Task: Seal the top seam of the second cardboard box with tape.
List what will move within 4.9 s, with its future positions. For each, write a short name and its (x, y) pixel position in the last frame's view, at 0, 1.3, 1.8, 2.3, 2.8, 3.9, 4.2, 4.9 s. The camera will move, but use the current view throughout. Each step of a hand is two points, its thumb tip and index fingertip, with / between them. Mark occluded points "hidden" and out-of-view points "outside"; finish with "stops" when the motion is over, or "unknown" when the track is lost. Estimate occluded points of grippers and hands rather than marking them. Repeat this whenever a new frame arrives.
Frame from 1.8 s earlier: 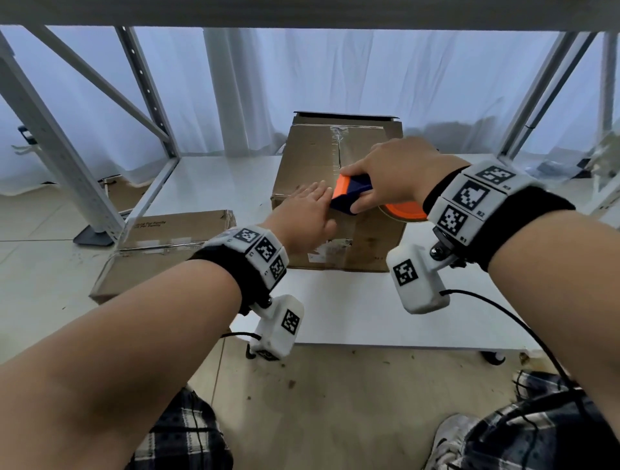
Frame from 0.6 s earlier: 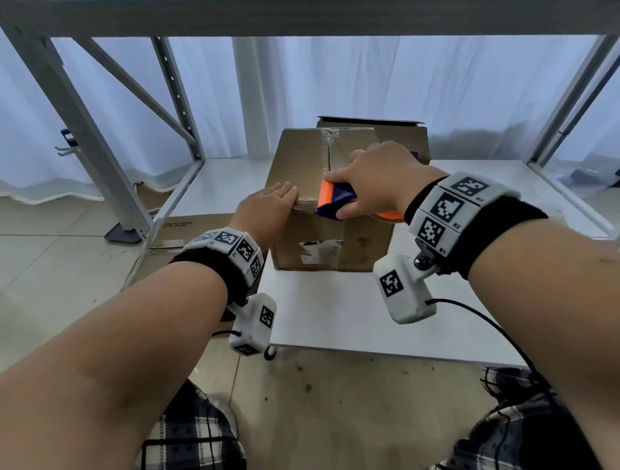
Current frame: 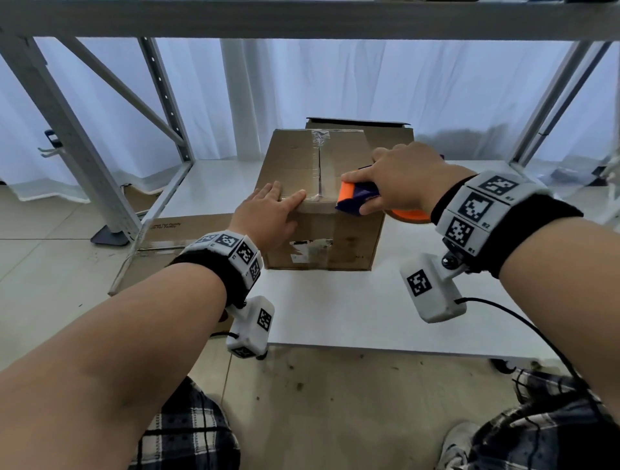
orange and blue tape dispenser: (373, 200) (375, 201) (379, 201) (383, 201) (398, 201) (402, 184) (416, 198) (389, 202)
left hand: (298, 216)/(304, 183) (320, 227)/(330, 189) (322, 220)/(332, 185) (324, 215)/(332, 185) (337, 215)/(334, 184) (354, 221)/(349, 180) (357, 221)/(358, 184) (350, 218)/(350, 184)
right hand: (354, 209)/(339, 174) (367, 206)/(344, 170) (375, 209)/(347, 168) (379, 208)/(352, 169) (398, 212)/(369, 171) (400, 193)/(371, 151) (412, 210)/(385, 166) (387, 213)/(364, 169)

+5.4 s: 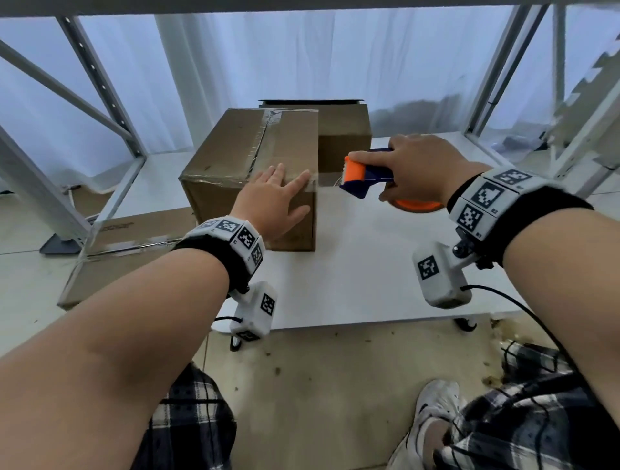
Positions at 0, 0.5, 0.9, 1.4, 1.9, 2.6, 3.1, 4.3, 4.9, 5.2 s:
taped cardboard box: (255, 174) (253, 175) (254, 174) (257, 173) (255, 174) (256, 174) (256, 175) (254, 176) (273, 175) (271, 175)
orange and blue tape dispenser: (378, 180) (375, 177) (374, 180) (418, 199) (377, 229) (350, 219) (374, 220) (344, 209) stops
left hand: (309, 205)/(309, 166) (318, 201)/(315, 165) (317, 207)/(321, 167) (316, 200)/(315, 164) (308, 201)/(320, 165) (303, 198)/(321, 166) (302, 193)/(319, 163) (210, 165)/(212, 163) (222, 183)/(225, 179) (220, 196)/(225, 184)
right hand: (378, 193)/(351, 151) (374, 189)/(347, 148) (373, 194)/(348, 153) (418, 214)/(395, 173) (363, 231)/(358, 208) (352, 226)/(345, 206) (365, 220)/(364, 200) (298, 197)/(288, 162) (238, 182)/(242, 173) (236, 188)/(236, 173)

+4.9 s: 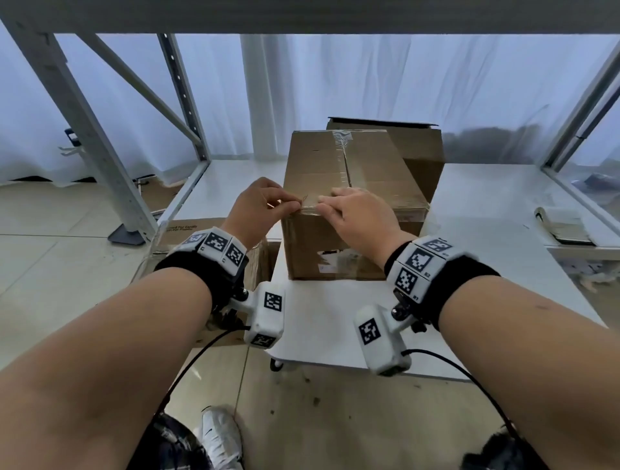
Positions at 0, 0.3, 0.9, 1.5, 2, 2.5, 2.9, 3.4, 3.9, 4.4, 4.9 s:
left hand: (297, 203)/(300, 199) (293, 216)/(299, 204) (304, 216)/(310, 199) (329, 209)/(336, 194) (357, 207)/(360, 189) (348, 207)/(352, 194) (350, 201)/(353, 191) (377, 211)/(383, 190) (395, 207)/(403, 192) (407, 208)/(417, 195) (410, 208)/(419, 193)
right hand: (317, 204)/(318, 195) (312, 210)/(311, 193) (317, 211)/(319, 185) (341, 217)/(341, 190) (381, 190)/(380, 169) (355, 205)/(357, 182) (357, 218)/(358, 183) (410, 172)/(404, 171) (403, 238)/(435, 186) (425, 222)/(428, 220) (444, 224)/(440, 228)

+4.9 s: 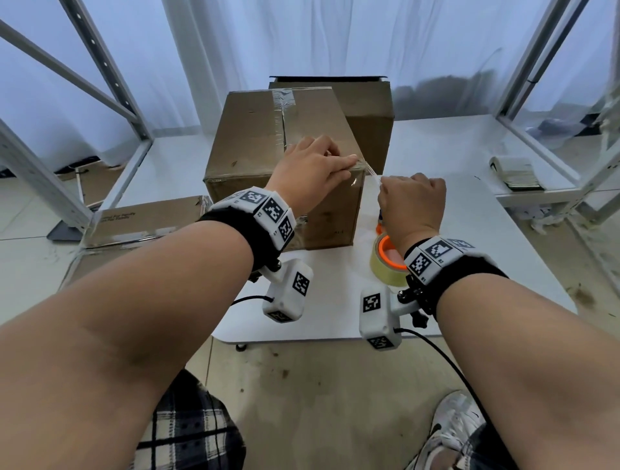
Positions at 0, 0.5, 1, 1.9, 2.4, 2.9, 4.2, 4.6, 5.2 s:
left hand: (347, 169)/(356, 151) (346, 169)/(355, 153) (347, 169)/(355, 153) (340, 172)/(346, 153) (340, 172)/(346, 153) (341, 172)/(345, 155) (336, 169)/(344, 154) (334, 169)/(344, 152) (312, 174)/(314, 148)
right hand: (386, 183)/(384, 187) (365, 190)/(359, 189) (362, 195)/(356, 201) (368, 181)/(353, 172) (350, 171)/(355, 156) (350, 216)/(355, 156) (350, 185)/(353, 198) (344, 214)/(365, 218) (335, 196)/(329, 150)

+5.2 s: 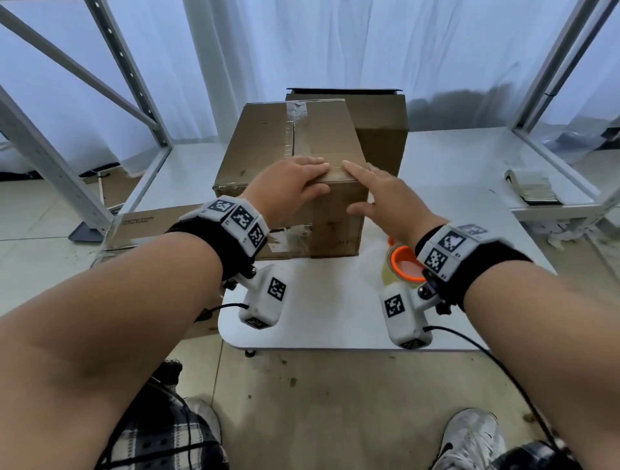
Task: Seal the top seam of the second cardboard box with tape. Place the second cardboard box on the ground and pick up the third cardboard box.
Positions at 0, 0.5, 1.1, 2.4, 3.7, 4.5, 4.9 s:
taped cardboard box: (293, 175) (296, 183) (268, 196) (193, 139) (195, 161) (173, 161) (173, 161)
cardboard box with marker strokes: (378, 124) (378, 124) (378, 124) (378, 124) (378, 124) (346, 145) (340, 141)
left hand: (327, 185)/(330, 160) (271, 207)/(252, 168) (252, 193)/(257, 181) (126, 133)/(90, 125) (249, 131)/(241, 135) (304, 121)/(278, 123) (294, 132)/(272, 137)
right hand: (349, 207)/(345, 162) (344, 184)/(346, 162) (317, 167)/(329, 155) (216, 121)/(228, 103) (308, 142)/(307, 133) (382, 125)/(397, 124) (382, 135)/(405, 131)

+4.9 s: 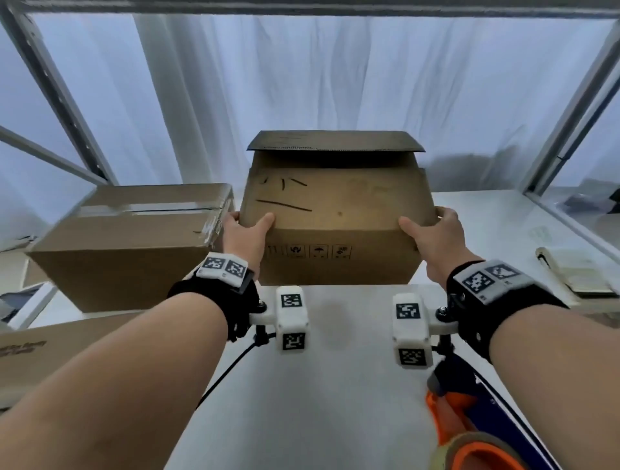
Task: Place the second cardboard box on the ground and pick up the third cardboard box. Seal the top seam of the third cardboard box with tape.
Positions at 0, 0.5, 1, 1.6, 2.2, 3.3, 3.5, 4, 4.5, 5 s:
cardboard box with marker strokes: (336, 211) (328, 175) (300, 319) (249, 329) (230, 350) (401, 402) (435, 414) (447, 392) (426, 410) (429, 384)
orange and blue tape dispenser: (475, 426) (475, 426) (475, 426) (475, 426) (501, 296) (352, 160) (385, 105) (429, 170) (360, 155) (392, 174)
left hand: (273, 210)/(242, 212) (198, 143)/(162, 155) (66, 219)/outside (421, 389)/(380, 283) (405, 431)/(354, 323) (225, 330)/(168, 290) (270, 369)/(197, 286) (294, 301)/(250, 197) (295, 342)/(269, 239) (286, 282)/(259, 200)
right hand: (400, 217)/(430, 210) (459, 146)/(482, 134) (497, 265)/(484, 228) (557, 331)/(545, 279) outside/(607, 299) (430, 155)/(421, 126) (478, 57)/outside (511, 170)/(488, 153) (407, 139)/(410, 60) (447, 162)/(448, 114)

